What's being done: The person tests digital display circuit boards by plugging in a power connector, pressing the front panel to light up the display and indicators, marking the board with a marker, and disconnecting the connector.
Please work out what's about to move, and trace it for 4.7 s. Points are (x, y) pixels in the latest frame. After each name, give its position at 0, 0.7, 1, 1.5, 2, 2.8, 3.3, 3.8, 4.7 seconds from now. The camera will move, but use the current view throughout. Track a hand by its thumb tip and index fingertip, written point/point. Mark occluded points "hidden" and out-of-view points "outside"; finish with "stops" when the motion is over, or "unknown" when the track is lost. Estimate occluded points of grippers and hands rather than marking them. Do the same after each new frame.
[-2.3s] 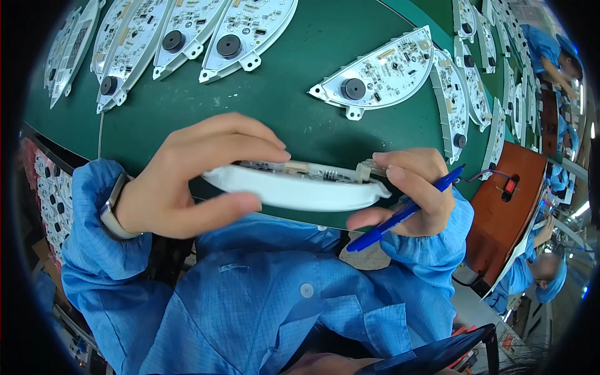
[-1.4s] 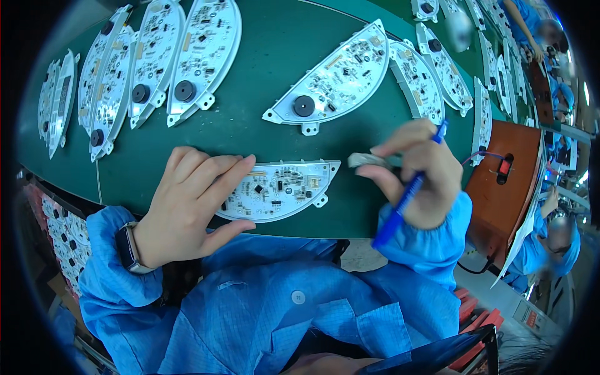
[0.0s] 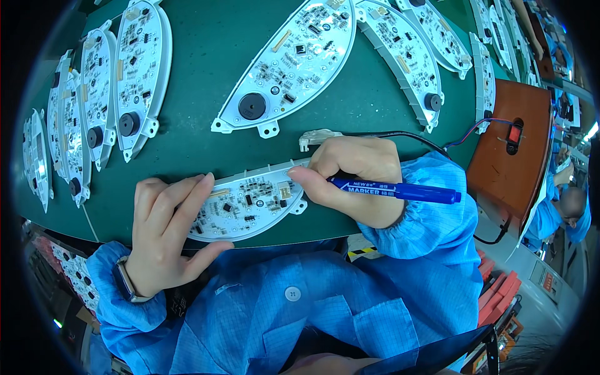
white semicircular display circuit board: (246, 203) (192, 172) outside outside outside outside hidden hidden hidden
white semicircular display circuit board: hidden outside outside outside outside (245, 214) (242, 209) (238, 216) (230, 216)
blue marker pen: (392, 190) (453, 152) (435, 151) (403, 146) (341, 144) (345, 176) (339, 182) (336, 182) (355, 211)
white power connector with cable: (316, 139) (316, 139) (316, 139) (316, 139) (313, 137) (305, 181) (306, 174) (308, 169) hidden
left hand: (222, 245)/(207, 179) (159, 244)/(116, 142) unknown
right hand: (296, 179)/(317, 184) (406, 105)/(405, 123) (380, 111)/(384, 122) (350, 116)/(355, 98) (322, 139)/(338, 130) (314, 183)/(342, 176) (314, 187)/(310, 175) (309, 182)/(308, 167) (311, 228)/(307, 166)

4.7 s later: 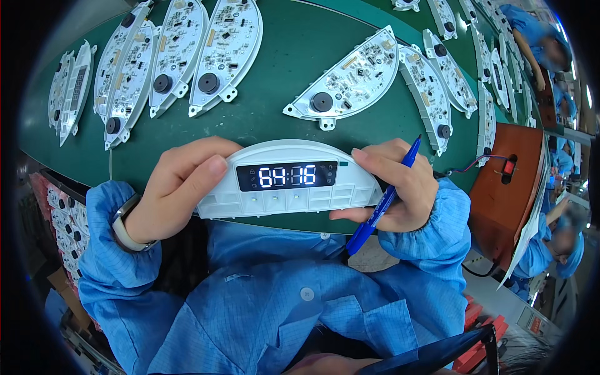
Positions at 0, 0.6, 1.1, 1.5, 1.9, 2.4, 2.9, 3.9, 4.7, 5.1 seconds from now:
white semicircular display circuit board: (289, 181) (288, 182) (287, 184) (283, 171) (286, 168) (283, 172) (280, 183) (282, 190) (285, 178) (289, 179)
blue marker pen: (384, 199) (387, 198) (387, 200) (377, 192) (372, 188) (372, 187) (371, 188) (364, 187) (373, 191) (375, 192)
left hand: (221, 161)/(244, 163) (220, 164)/(245, 165) (220, 169)/(247, 168) (227, 162)/(238, 143) (231, 185)/(248, 163) (230, 182)/(247, 158) (250, 186)/(244, 162) (262, 198)/(241, 182) (252, 184)/(239, 188) (248, 186)/(233, 196)
right hand: (340, 217)/(358, 153) (340, 219)/(360, 155) (341, 219)/(361, 154) (334, 209)/(355, 152) (333, 198)/(352, 150) (332, 195)/(354, 151) (330, 196)/(352, 154) (329, 193)/(344, 153) (334, 202)/(345, 156) (333, 205)/(347, 157)

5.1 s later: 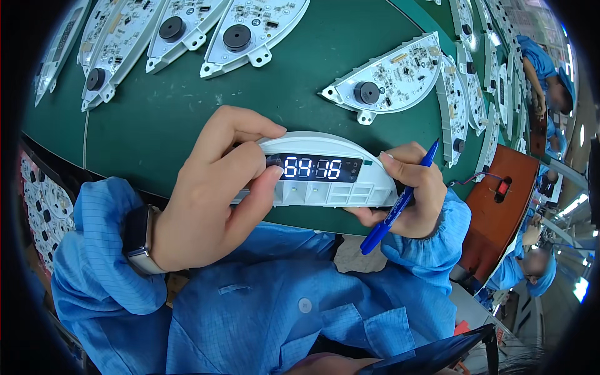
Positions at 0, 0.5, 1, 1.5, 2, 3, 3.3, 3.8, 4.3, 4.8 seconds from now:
white semicircular display circuit board: (312, 172) (312, 174) (313, 173) (313, 173) (313, 173) (309, 172) (319, 188) (319, 194) (320, 196) (315, 195)
blue marker pen: (401, 199) (403, 200) (403, 198) (403, 197) (404, 198) (402, 198) (415, 212) stops
left hand: (266, 175)/(245, 187) (263, 175)/(244, 190) (262, 174)/(243, 189) (262, 170)/(243, 188) (263, 172)/(244, 189) (252, 165)/(218, 183) (263, 169)/(277, 130) (261, 169)/(283, 154) (261, 176)/(284, 156) unknown
right hand: (350, 205)/(380, 158) (350, 206)/(382, 160) (349, 207)/(381, 161) (350, 207)/(381, 161) (350, 206)/(381, 162) (348, 210)/(385, 158) (357, 221)/(394, 171) (352, 226)/(398, 174) stops

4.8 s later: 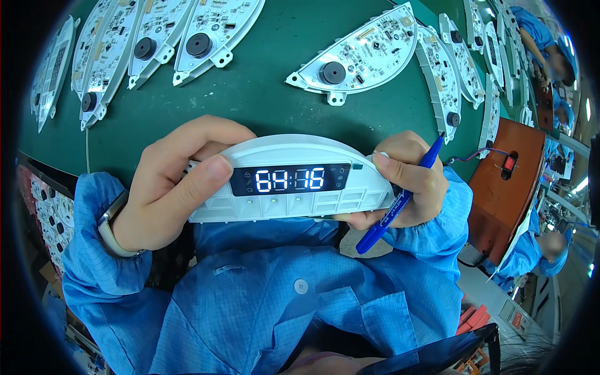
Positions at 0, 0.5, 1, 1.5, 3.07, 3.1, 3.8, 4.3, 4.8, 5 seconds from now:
white semicircular display circuit board: (291, 182) (289, 180) (288, 173) (286, 170) (282, 153) stops
blue marker pen: (401, 195) (399, 195) (397, 189) (395, 187) (384, 171) (384, 171) stops
right hand: (339, 213)/(373, 155) (337, 212)/(372, 155) (338, 205)/(366, 151) (336, 199)/(369, 147) (334, 192)/(365, 133) (333, 192)/(365, 133) (332, 184)/(361, 132) (332, 184)/(363, 131) (331, 188)/(359, 134) (331, 192)/(358, 133)

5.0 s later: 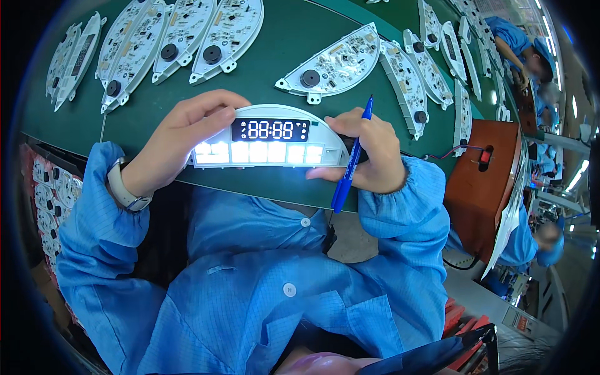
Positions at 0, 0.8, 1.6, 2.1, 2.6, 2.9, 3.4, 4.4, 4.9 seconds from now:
white semicircular display circuit board: (269, 139) (271, 149) (272, 154) (275, 160) (278, 163) (274, 162) (272, 164) (273, 162) outside
blue marker pen: (352, 157) (359, 160) (369, 147) (353, 162) (393, 145) (414, 145) (389, 161) (396, 145) (423, 145)
white power connector with cable: hidden hidden (338, 135) (322, 158) (354, 139) (336, 123) stops
left hand: (232, 112)/(248, 114) (242, 143)/(249, 125) (229, 174)/(254, 152) (249, 198)/(265, 130) (250, 197)/(268, 132) (248, 194)/(263, 130) (245, 197)/(260, 132) (241, 194)/(258, 130) (223, 1)/outside
right hand: (313, 180)/(331, 123) (318, 187)/(335, 127) (329, 184)/(344, 113) (324, 165)/(344, 158) (359, 149)/(392, 141) (390, 130)/(348, 123) (320, 142)/(335, 150) (348, 126)/(355, 138) (387, 109)/(384, 115)

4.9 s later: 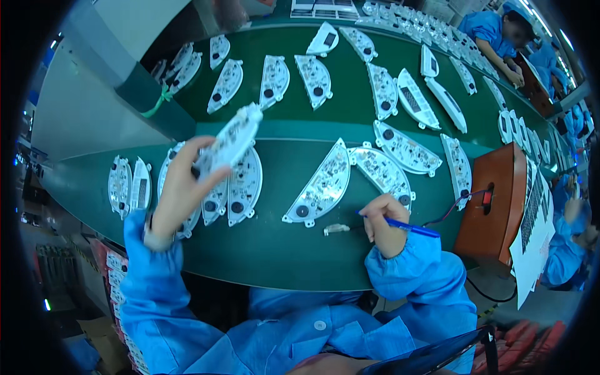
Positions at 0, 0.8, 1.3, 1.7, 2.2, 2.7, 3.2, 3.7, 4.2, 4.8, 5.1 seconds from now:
white semicircular display circuit board: (230, 142) (260, 40) (260, 40) (260, 40) (260, 40) (260, 40) (260, 40) hidden hidden hidden hidden
white semicircular display circuit board: (323, 39) (328, 35) (313, 32) (300, 109) (263, 261) (284, 266) (284, 266) (288, 265) (288, 261) (289, 261) (291, 267)
blue marker pen: (401, 225) (397, 223) (387, 228) (353, 231) (352, 223) (344, 234) (330, 243) (327, 247) (335, 253) (341, 265) (341, 269)
white power connector with cable: (336, 229) (336, 229) (335, 232) (333, 224) (338, 224) (328, 233) (320, 243) (315, 243) (321, 244) hidden hidden
left hand: (229, 173)/(213, 144) (332, 60)/(322, 42) (308, 28)/(300, 34) (266, 83)/(274, 99) (287, 240)/(278, 212) outside outside (280, 304)/(272, 267) (263, 284)/(265, 247) (250, 251)/(266, 256) (248, 256)/(264, 258)
right hand: (365, 208)/(364, 214) (358, 217)/(360, 218) (351, 222)/(347, 221) (335, 239)/(343, 220) (338, 233)/(343, 220) (330, 242)/(332, 232) (322, 246)/(318, 242) (328, 243)/(322, 246) (325, 252)/(319, 248) (322, 287)/(317, 237) (321, 282)/(315, 242)

